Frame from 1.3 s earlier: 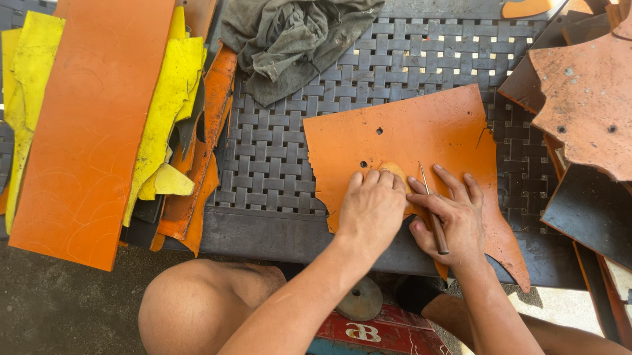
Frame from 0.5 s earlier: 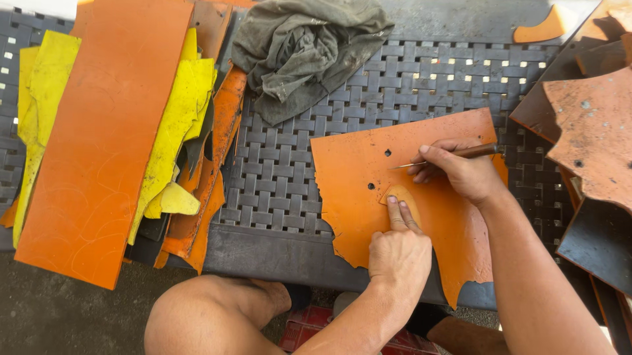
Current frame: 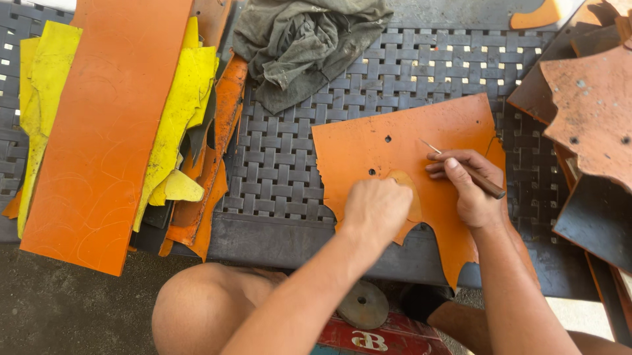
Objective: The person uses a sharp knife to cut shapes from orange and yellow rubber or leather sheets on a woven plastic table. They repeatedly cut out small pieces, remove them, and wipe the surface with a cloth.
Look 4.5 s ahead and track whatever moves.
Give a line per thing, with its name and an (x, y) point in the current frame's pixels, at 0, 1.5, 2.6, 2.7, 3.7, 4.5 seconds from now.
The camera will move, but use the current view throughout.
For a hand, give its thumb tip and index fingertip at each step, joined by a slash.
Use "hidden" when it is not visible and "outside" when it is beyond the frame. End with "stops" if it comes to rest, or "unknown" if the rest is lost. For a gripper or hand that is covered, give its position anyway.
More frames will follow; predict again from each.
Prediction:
wooden-handled awl: (469, 173) (472, 177) (469, 277) (506, 269) (385, 184) (370, 194)
left hand: (392, 203)/(392, 203) (407, 223)/(398, 193) (419, 208)/(419, 209) (417, 212)/(419, 211) (436, 212)/(429, 201) (440, 210)/(426, 198)
right hand: (447, 162)/(437, 160) (442, 162)/(435, 178) (454, 246)/(444, 240) (490, 235)/(475, 230) (371, 205)/(392, 206) (362, 206)/(376, 203)

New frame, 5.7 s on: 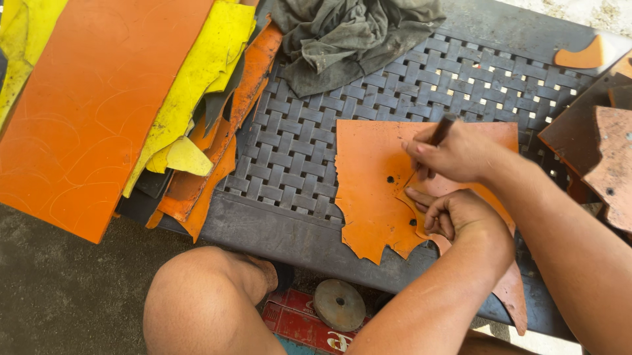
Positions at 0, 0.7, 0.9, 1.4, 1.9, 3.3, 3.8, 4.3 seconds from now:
wooden-handled awl: (433, 145) (486, 238) (478, 246) (481, 243) (474, 244) (462, 252) (458, 255) (458, 255)
small curved orange template: (414, 207) (362, 217) (355, 211) (351, 202) (374, 218) (429, 211) stops
left hand: (431, 219)/(417, 204) (377, 260)/(352, 214) (376, 247)/(342, 208) (368, 237)/(327, 207) (352, 226)/(356, 216) (420, 236)/(423, 201) (417, 239)/(422, 204) (398, 241)/(423, 204)
right hand: (405, 145)/(417, 167) (474, 226)/(491, 220) (468, 233)/(485, 228) (469, 231)/(487, 223) (463, 235)/(477, 228) (428, 248)/(443, 221) (429, 247)/(440, 228) (429, 247)/(439, 231)

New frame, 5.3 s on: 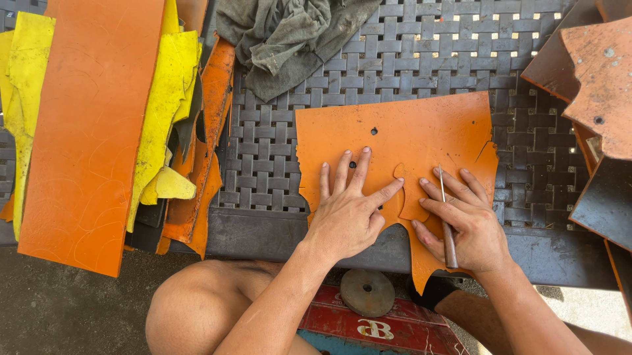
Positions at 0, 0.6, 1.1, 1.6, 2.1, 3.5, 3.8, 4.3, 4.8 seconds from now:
wooden-handled awl: (446, 227) (445, 227) (488, 178) (462, 149) (470, 208) (491, 288) (572, 263) (390, 171) (387, 171)
small curved orange template: (410, 191) (411, 191) (411, 186) (409, 186) (408, 187) hidden (391, 178) (396, 213) (398, 211)
left hand: (375, 214)/(401, 185) (403, 216)/(404, 185) (401, 221)/(401, 192) (401, 223)/(403, 190) (401, 222)/(403, 189) (413, 211)/(411, 216) (426, 218)/(426, 218) (436, 222)/(428, 221) (430, 226)/(424, 223)
right hand: (417, 224)/(424, 206) (416, 226)/(422, 206) (460, 162)/(438, 162) (439, 143)/(424, 155) (447, 194)/(435, 196) (473, 250)/(469, 243) (500, 211)/(483, 201) (362, 189)/(381, 206) (372, 186)/(393, 196)

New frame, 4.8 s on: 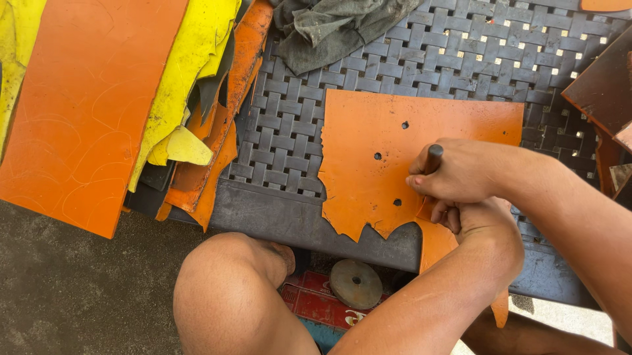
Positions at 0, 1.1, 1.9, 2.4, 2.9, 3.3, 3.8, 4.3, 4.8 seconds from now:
wooden-handled awl: (431, 168) (430, 115) (483, 228) (516, 224) (480, 226) (477, 225) stops
small curved orange template: (426, 210) (425, 193) (410, 204) (399, 212) (439, 191) (450, 179) stops
jagged orange sheet with holes: (419, 165) (419, 165) (419, 165) (405, 153) stops
left hand: (459, 229)/(452, 225) (449, 227)/(435, 212) (369, 227)/(348, 197) (372, 204)/(385, 195) (430, 209)/(426, 182) (444, 205)/(439, 168) (442, 202)/(439, 169) (441, 202)/(437, 169) (425, 197)/(437, 169)
right hand: (412, 181)/(431, 194) (404, 130)/(423, 151) (471, 209)/(485, 199) (509, 200)/(507, 191) (442, 226)/(458, 191) (443, 219)/(455, 192) stops

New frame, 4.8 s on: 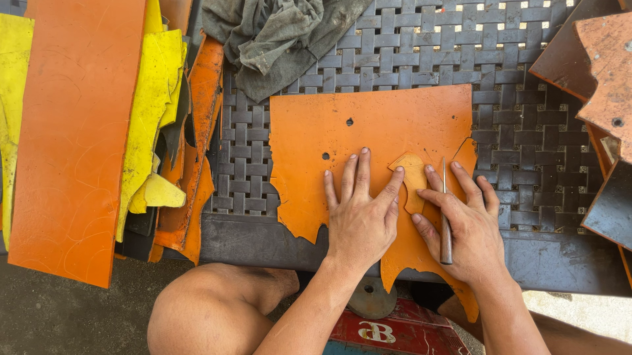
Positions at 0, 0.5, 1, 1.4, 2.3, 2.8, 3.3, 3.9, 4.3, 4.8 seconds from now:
wooden-handled awl: (445, 222) (445, 223) (476, 209) (485, 131) (470, 222) (435, 291) (426, 277) (542, 172) (405, 151) (402, 156)
small curved orange template: (413, 179) (413, 181) (412, 176) (414, 176) (413, 176) hidden hidden (405, 176) (409, 188) (408, 193)
left hand: (394, 202)/(402, 173) (398, 202)/(402, 173) (394, 208)/(405, 174) (394, 211)/(404, 175) (393, 209)/(403, 176) (423, 181)/(420, 188) (421, 190)/(421, 189) (447, 198)/(441, 193) (449, 209)/(442, 204) (440, 209)/(435, 205)
right hand: (413, 218)/(422, 193) (411, 220)/(419, 194) (441, 188)/(437, 180) (458, 116)/(440, 135) (448, 191)/(441, 203) (423, 253)/(423, 248) (408, 244)/(413, 237) (458, 140)/(448, 147) (373, 171)/(399, 187) (373, 177)/(401, 191)

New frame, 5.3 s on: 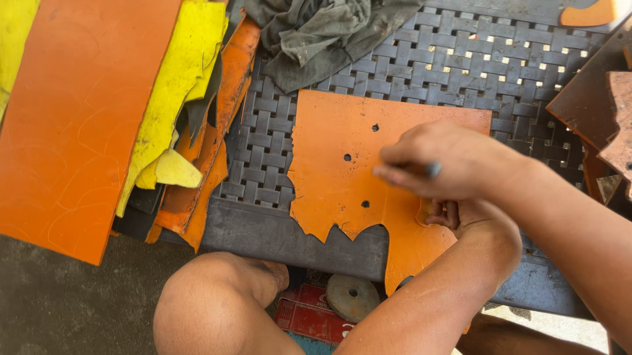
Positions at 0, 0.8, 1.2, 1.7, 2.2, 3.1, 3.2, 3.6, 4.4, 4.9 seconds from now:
wooden-handled awl: (423, 170) (446, 119) (541, 222) (522, 245) (526, 201) (475, 241) stops
small curved orange template: (425, 210) (430, 195) (408, 198) (393, 230) (382, 228) (465, 193) stops
left hand: (442, 216)/(437, 213) (434, 210)/(431, 203) (408, 243)/(401, 229) (368, 221)/(375, 209) (370, 211)/(380, 207) (455, 219)/(454, 195) (452, 218)/(453, 197) stops
right hand: (392, 171)/(406, 171) (422, 131)/(441, 145) (504, 194)/(509, 185) (502, 220)/(507, 209) (511, 189)/(526, 163) (455, 229)/(464, 208) (456, 229)/(464, 211) stops

